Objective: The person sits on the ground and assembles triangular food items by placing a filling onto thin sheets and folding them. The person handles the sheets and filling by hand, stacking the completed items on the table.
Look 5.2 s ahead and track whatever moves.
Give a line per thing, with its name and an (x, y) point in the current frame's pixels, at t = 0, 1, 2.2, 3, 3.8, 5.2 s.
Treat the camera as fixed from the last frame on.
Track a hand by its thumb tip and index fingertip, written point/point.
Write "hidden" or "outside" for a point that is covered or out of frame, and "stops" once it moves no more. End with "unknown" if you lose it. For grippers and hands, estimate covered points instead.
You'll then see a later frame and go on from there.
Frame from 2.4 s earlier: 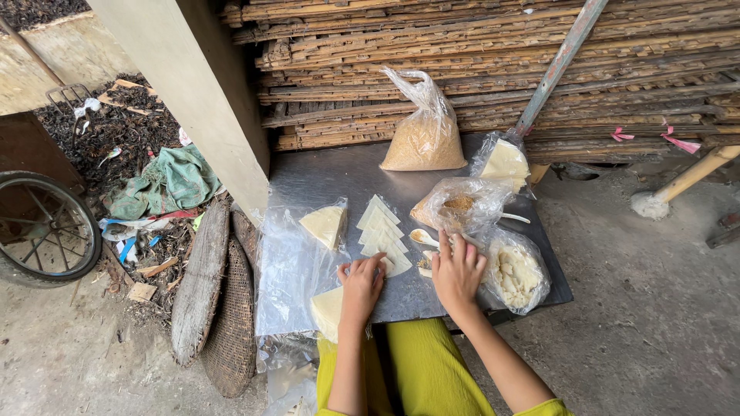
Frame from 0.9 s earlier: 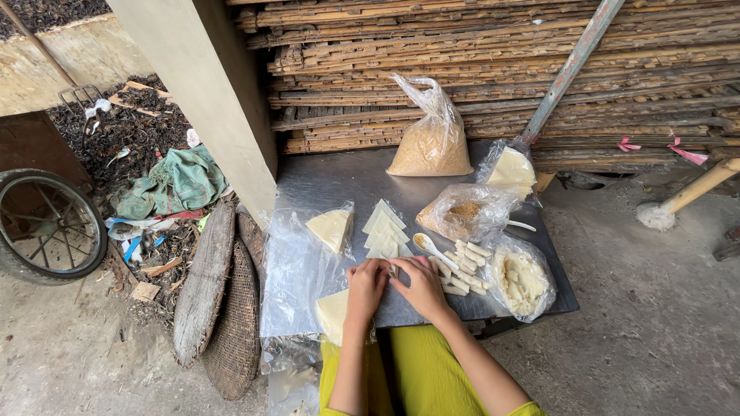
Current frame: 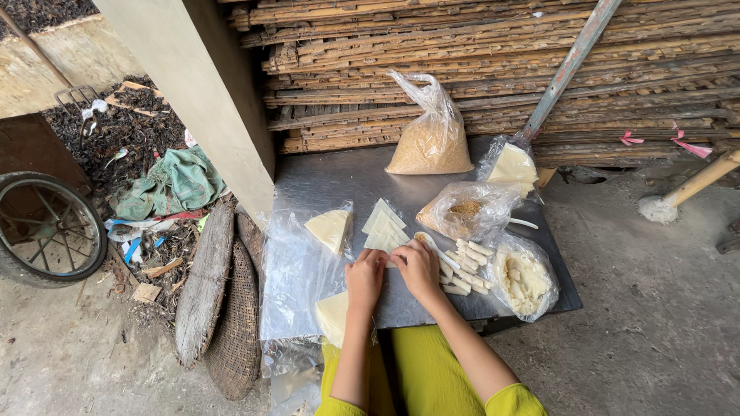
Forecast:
white plastic soup spoon: (429, 244) (429, 244) (429, 244) (429, 244) (429, 244) (465, 214)
thin triangular wrapper: (390, 261) (387, 258) (389, 253) (388, 240) hidden hidden
thin triangular wrapper: (386, 240) (386, 240) hidden hidden (401, 246) (392, 294)
left hand: (382, 261)/(385, 258) (387, 261)/(385, 257) (386, 250)/(385, 245) (382, 243)/(379, 225) (384, 259)/(386, 240) (385, 315)/(380, 301)
right hand: (393, 257)/(395, 256) (395, 260)/(393, 257) (395, 249)/(391, 245) (391, 244)/(391, 227) (473, 261)/(481, 243) (477, 217)/(466, 211)

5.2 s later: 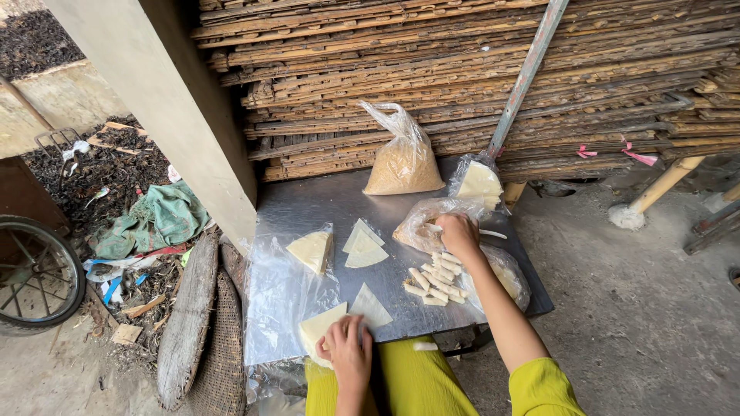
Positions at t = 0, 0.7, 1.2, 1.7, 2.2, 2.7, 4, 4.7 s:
white plastic soup spoon: (437, 226) (438, 228) (443, 222) (451, 222) (419, 264) (372, 309) (374, 302) (371, 307)
thin triangular wrapper: (369, 307) (364, 308) (364, 308) (364, 308) (355, 300) (362, 311) stops
small pale filled roll: (425, 346) (414, 335) (406, 327) (430, 269) hidden hidden hidden hidden
left hand: (364, 329)/(358, 316) (414, 359)/(420, 336) (417, 322)/(416, 318) (431, 282)/(434, 270) (389, 313)/(388, 298) (349, 332)/(343, 316) (345, 322)/(341, 310) (347, 323)/(344, 312)
right hand: (447, 228)/(438, 224) (444, 230)/(439, 228) (460, 221)/(453, 221) (471, 223)/(465, 222) (441, 267)/(434, 262) (392, 310)/(388, 303) stops

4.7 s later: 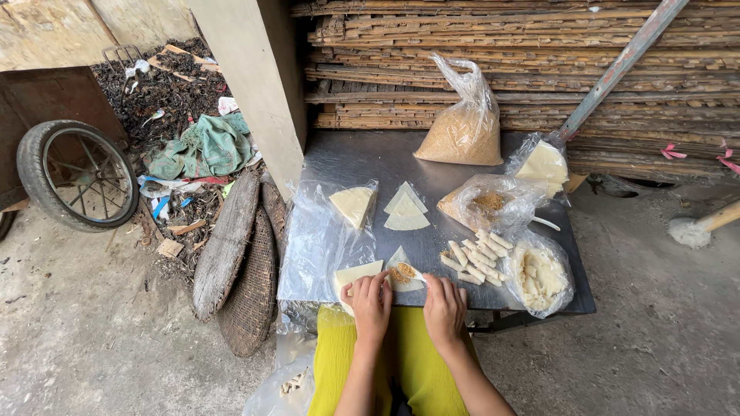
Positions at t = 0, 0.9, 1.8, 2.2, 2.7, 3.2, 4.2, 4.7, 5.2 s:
white plastic soup spoon: (412, 273) (413, 270) (435, 266) stops
thin triangular wrapper: (401, 272) (402, 271) (403, 271) (402, 270) (400, 272) (396, 282) stops
left hand: (385, 283)/(385, 271) (388, 286)/(387, 274) (393, 289)/(399, 277) (393, 290)/(399, 279) (396, 291)/(396, 285) (393, 293)/(395, 288) stops
right hand: (431, 284)/(429, 275) (433, 282)/(431, 272) (447, 281)/(456, 270) (416, 284)/(420, 280) (403, 292)/(406, 271) (405, 295)/(404, 284) (401, 297)/(401, 288) (398, 290)/(399, 285) (399, 291)/(395, 283)

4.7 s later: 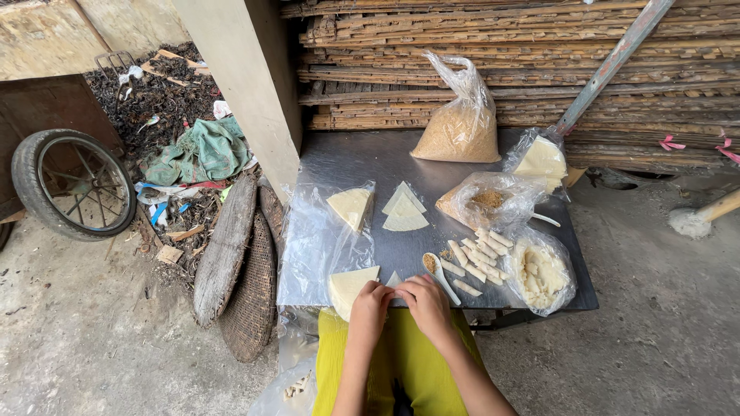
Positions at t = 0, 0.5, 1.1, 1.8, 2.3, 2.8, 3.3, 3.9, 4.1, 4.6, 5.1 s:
white plastic soup spoon: (434, 267) (434, 267) (434, 267) (434, 267) (434, 267) (434, 267) (434, 267) (435, 267) (435, 268) (416, 274) (411, 279)
thin triangular wrapper: (394, 287) (395, 285) (395, 285) (397, 287) (396, 278) (410, 273) (500, 237) hidden hidden hidden hidden
thin triangular wrapper: (405, 216) (405, 216) (405, 216) (405, 216) (405, 216) (405, 216) (405, 216) (407, 206) (414, 237) (407, 281) (405, 281)
left hand: (392, 294)/(391, 290) (390, 294)/(389, 290) (391, 288)/(390, 283) (392, 289)/(391, 280) (392, 290)/(394, 277) (400, 279)/(404, 266) (398, 253)/(398, 233) (398, 219)/(396, 217) (403, 251)/(401, 247) (395, 301)/(396, 292) (397, 300)/(396, 294)
right hand: (398, 290)/(399, 285) (399, 291)/(394, 283) (399, 289)/(396, 279) (399, 290)/(401, 279) (406, 284)/(402, 272) (419, 279)/(424, 257) (492, 256)/(499, 244) (452, 282)/(461, 276) (454, 279)/(459, 278) (437, 280)/(437, 278) (438, 294)/(427, 280)

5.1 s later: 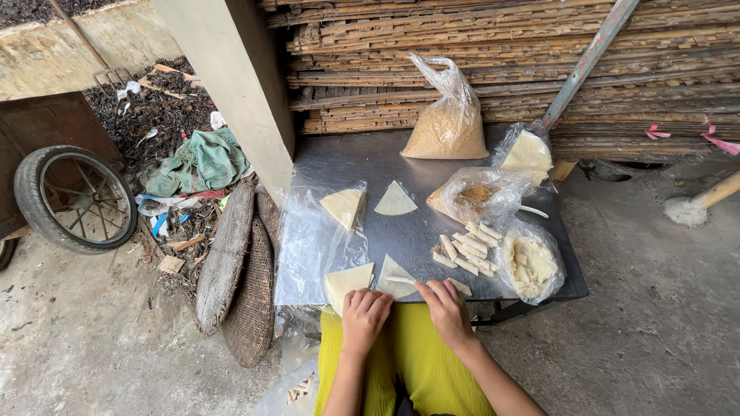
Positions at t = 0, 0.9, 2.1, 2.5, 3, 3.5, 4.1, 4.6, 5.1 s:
white plastic soup spoon: (402, 280) (428, 260) stops
left hand: (389, 301)/(388, 295) (391, 304)/(394, 291) (388, 289)/(387, 280) (389, 298)/(389, 289) (387, 291)/(388, 284) (386, 287)/(384, 279) stops
right hand: (430, 293)/(418, 280) (427, 284)/(437, 269) (395, 285)/(396, 282) (396, 294)/(396, 287) (396, 290)/(392, 283) (394, 286)/(391, 278) (392, 284)/(390, 275) (390, 290)/(393, 282) (393, 286)/(393, 275)

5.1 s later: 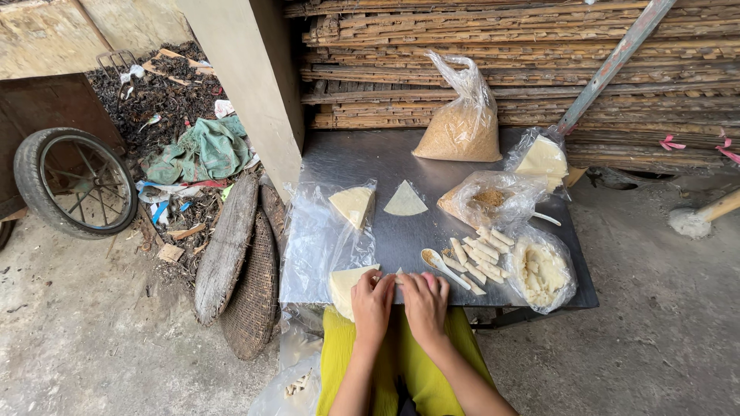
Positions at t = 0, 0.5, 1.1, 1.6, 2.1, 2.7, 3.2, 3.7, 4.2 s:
white plastic soup spoon: (434, 260) (434, 260) (434, 260) (437, 263) (504, 214) (491, 193) (463, 245) (428, 280) (427, 280)
thin triangular wrapper: (398, 277) (401, 273) (501, 237) hidden hidden hidden hidden hidden hidden
thin triangular wrapper: (405, 201) (405, 201) (405, 201) (411, 198) (406, 190) (413, 183) (423, 267) (421, 275) (422, 276)
left hand: (391, 284)/(391, 275) (394, 274)/(398, 258) (393, 247)/(395, 231) (392, 212)/(394, 208) (394, 194)/(394, 190) (399, 187)/(399, 184) (405, 288)/(409, 279) (407, 294)/(407, 288) (407, 295)/(405, 287)
right hand: (402, 283)/(402, 273) (404, 279)/(409, 261) (495, 256)/(501, 243) (451, 279)/(458, 268) (519, 227)/(522, 228) (501, 193)/(504, 195) (482, 260)/(482, 259) (443, 288)/(445, 277) (444, 289)/(444, 277)

